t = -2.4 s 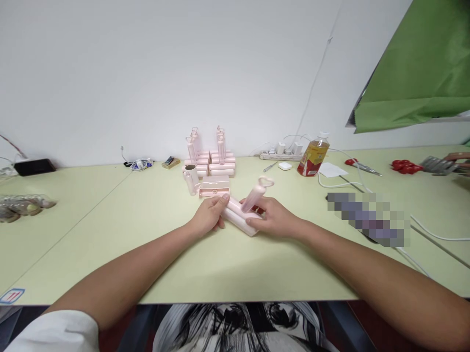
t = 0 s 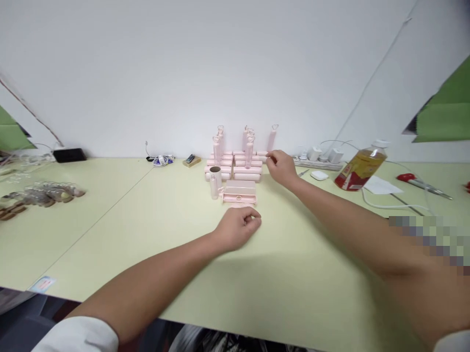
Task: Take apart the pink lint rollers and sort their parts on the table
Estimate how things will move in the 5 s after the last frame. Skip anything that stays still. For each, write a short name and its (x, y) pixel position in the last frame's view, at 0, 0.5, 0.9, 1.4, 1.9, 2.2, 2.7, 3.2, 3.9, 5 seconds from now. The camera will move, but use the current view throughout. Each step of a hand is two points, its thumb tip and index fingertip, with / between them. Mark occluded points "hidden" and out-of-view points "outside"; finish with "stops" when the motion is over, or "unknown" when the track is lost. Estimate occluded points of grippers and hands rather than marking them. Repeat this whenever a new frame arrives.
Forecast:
white adhesive roll: (216, 178) (216, 177) (212, 176) (257, 220) (276, 227) (277, 235) (270, 233) (271, 228) (269, 226) (276, 216)
round pink end cap: (247, 208) (247, 208) (246, 208) (260, 208) (284, 208) (281, 217) (276, 220) (277, 217) (279, 214) hidden
left hand: (259, 220)/(261, 223) (219, 167)/(213, 170) (218, 171)/(210, 168) (263, 214)/(260, 202) (284, 233)/(269, 203) (284, 237)/(266, 212) (284, 238)/(269, 209) (278, 235)/(266, 204) (260, 228)/(261, 206) (253, 232)/(252, 213)
right hand: (270, 160)/(265, 158) (250, 209)/(250, 212) (247, 219)/(247, 212) (274, 210)/(276, 218) (288, 209)/(287, 209) (284, 222)/(284, 222) (281, 226)/(277, 224) (282, 227)/(275, 220) (285, 230)/(273, 216) (277, 215)/(279, 191)

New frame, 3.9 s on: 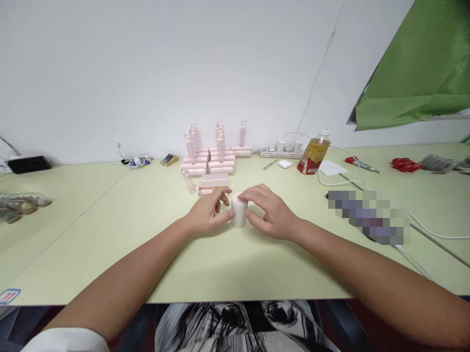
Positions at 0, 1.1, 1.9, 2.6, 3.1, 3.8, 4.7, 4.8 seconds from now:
white adhesive roll: (239, 211) (246, 202) (250, 192) (245, 196) (239, 194) (210, 190) (221, 203) (224, 205)
round pink end cap: (211, 199) (211, 199) (229, 208) (226, 198) (222, 188) hidden hidden hidden
pink lint roller frame: (209, 191) (209, 191) (209, 191) (209, 191) (209, 191) (222, 190) (230, 222) (231, 222)
left hand: (232, 214)/(233, 195) (227, 220)/(228, 203) (231, 212)/(234, 212) (233, 207)/(227, 192) (230, 198)/(230, 187) (218, 186)/(206, 170) (228, 197)/(224, 188) (231, 198)/(227, 190)
right hand: (249, 212)/(237, 200) (246, 201)/(248, 180) (255, 187)/(259, 179) (250, 191)/(257, 187) (243, 205)/(241, 191) (232, 207)/(225, 187) (237, 200)/(235, 203) (237, 199)/(235, 202)

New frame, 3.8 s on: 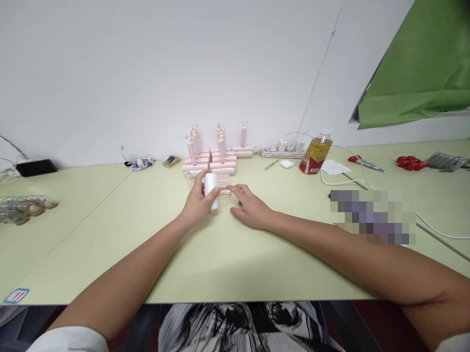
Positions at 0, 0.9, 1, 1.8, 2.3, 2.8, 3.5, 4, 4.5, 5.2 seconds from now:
white adhesive roll: (211, 191) (223, 204) (226, 206) (228, 207) (226, 211) (224, 208) (222, 206) (221, 206) (221, 206) (229, 205)
pink lint roller frame: (223, 191) (232, 223) (234, 223) (238, 220) (232, 221) (228, 219) (226, 218) (231, 214) (227, 211) (238, 207)
left hand: (219, 187)/(208, 172) (230, 197)/(226, 189) (232, 199)/(229, 191) (236, 200)/(232, 193) (232, 213)/(240, 197) (228, 213)/(236, 194) (231, 216)/(236, 202) (228, 217)/(236, 199) (228, 214)/(231, 191) (204, 182)/(194, 171)
right hand: (233, 208)/(226, 188) (238, 201)/(236, 204) (238, 200)/(237, 203) (233, 191)/(239, 202) (232, 193)/(227, 211) (232, 198)/(231, 211) (230, 195)/(231, 210) (230, 200)/(227, 209) (226, 213)/(224, 204) (233, 199)/(232, 188)

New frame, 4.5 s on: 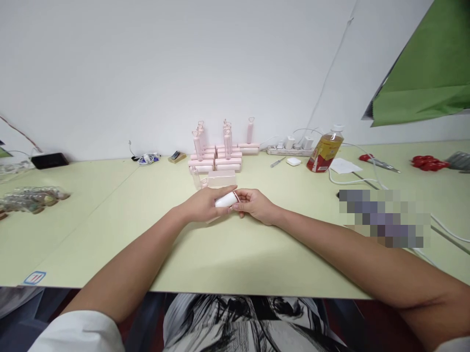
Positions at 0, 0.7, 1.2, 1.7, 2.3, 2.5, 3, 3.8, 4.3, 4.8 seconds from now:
white adhesive roll: (225, 201) (234, 200) (234, 197) stops
pink lint roller frame: (232, 206) (243, 203) (243, 202) (242, 193) (242, 193) (242, 193) (242, 193) (242, 193) (242, 193) (241, 204)
clear tube handle: (197, 180) (197, 179) (198, 179) (218, 198) (215, 192) (220, 189) (217, 193) (220, 198) (217, 198) (258, 170)
pink heart-loop handle cap: (205, 183) hidden hidden (230, 200) (233, 208) (236, 203) (239, 203) (240, 210) (240, 209) (277, 179)
left hand: (232, 210)/(236, 187) (209, 178)/(199, 166) (205, 183)/(200, 174) (233, 188)/(224, 185) (210, 166)/(215, 182) (219, 172)/(220, 186) (225, 185)/(220, 189) (231, 194)/(230, 201) (227, 197)/(225, 199) (241, 194)/(232, 178)
right hand: (230, 209)/(228, 200) (237, 195)/(237, 184) (243, 192)/(245, 181) (237, 205)/(225, 196) (235, 213)/(242, 214) (236, 208)/(243, 210) (234, 206)/(239, 212) (237, 214)/(242, 219) (239, 216)/(240, 220) (272, 176)/(270, 184)

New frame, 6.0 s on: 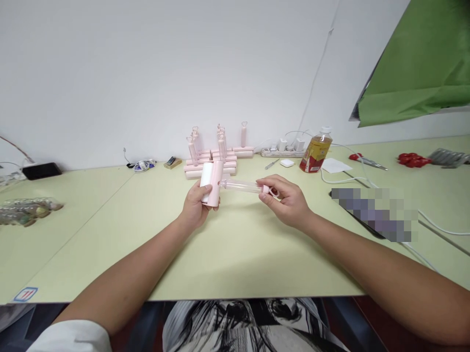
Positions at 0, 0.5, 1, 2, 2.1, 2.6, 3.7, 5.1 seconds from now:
white adhesive roll: (206, 182) (207, 183) (210, 182) (226, 185) (226, 185) (221, 186) (248, 161) hidden
pink lint roller frame: (215, 184) (217, 185) (220, 186) (234, 186) (234, 187) (230, 187) (247, 155) hidden
clear tube handle: (242, 186) (243, 190) (244, 193) (252, 187) (252, 189) (250, 190) (254, 148) (247, 138)
pink heart-loop handle cap: (269, 192) (266, 195) (265, 198) (279, 187) (280, 187) hidden hidden (247, 127)
translucent roller cover: (225, 177) (225, 177) (219, 180) (212, 184) (214, 187) (220, 185) (248, 162) hidden
left hand: (213, 186)/(213, 183) (214, 188)/(213, 183) (219, 190)/(217, 181) (214, 193)/(209, 178) (214, 192)/(209, 179) (220, 185)/(222, 184) (227, 195)/(227, 199) (227, 196)/(227, 195)
right hand: (261, 193)/(255, 185) (261, 193)/(254, 188) (260, 195)/(249, 195) (265, 181)/(260, 184) (266, 181)/(261, 185) (265, 183)/(257, 188) (253, 134)/(254, 138) unknown

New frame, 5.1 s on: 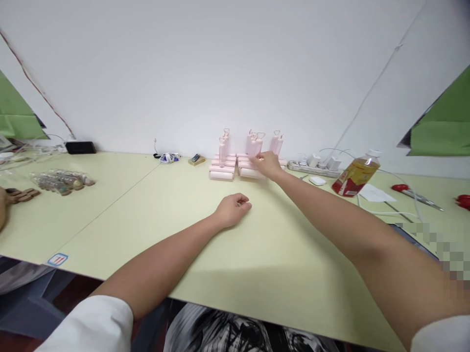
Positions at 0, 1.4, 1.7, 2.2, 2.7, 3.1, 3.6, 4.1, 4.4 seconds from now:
pink lint roller with heart handle: hidden (308, 183) (300, 189) (274, 201) (264, 226) (260, 231) (261, 227) (258, 229) (259, 235)
translucent roller cover: hidden (257, 190) (246, 194) (258, 194) stops
white adhesive roll: hidden (288, 185) (281, 191) (257, 202) (259, 211) (257, 214) (258, 211) (253, 204) (255, 206)
left hand: (250, 204)/(249, 202) (251, 199)/(248, 193) (236, 197)/(233, 182) (261, 200)/(257, 193) (264, 210)/(265, 212) (262, 219)/(260, 218) (262, 214)/(259, 218) (258, 213)/(257, 203) (255, 214)/(247, 195)

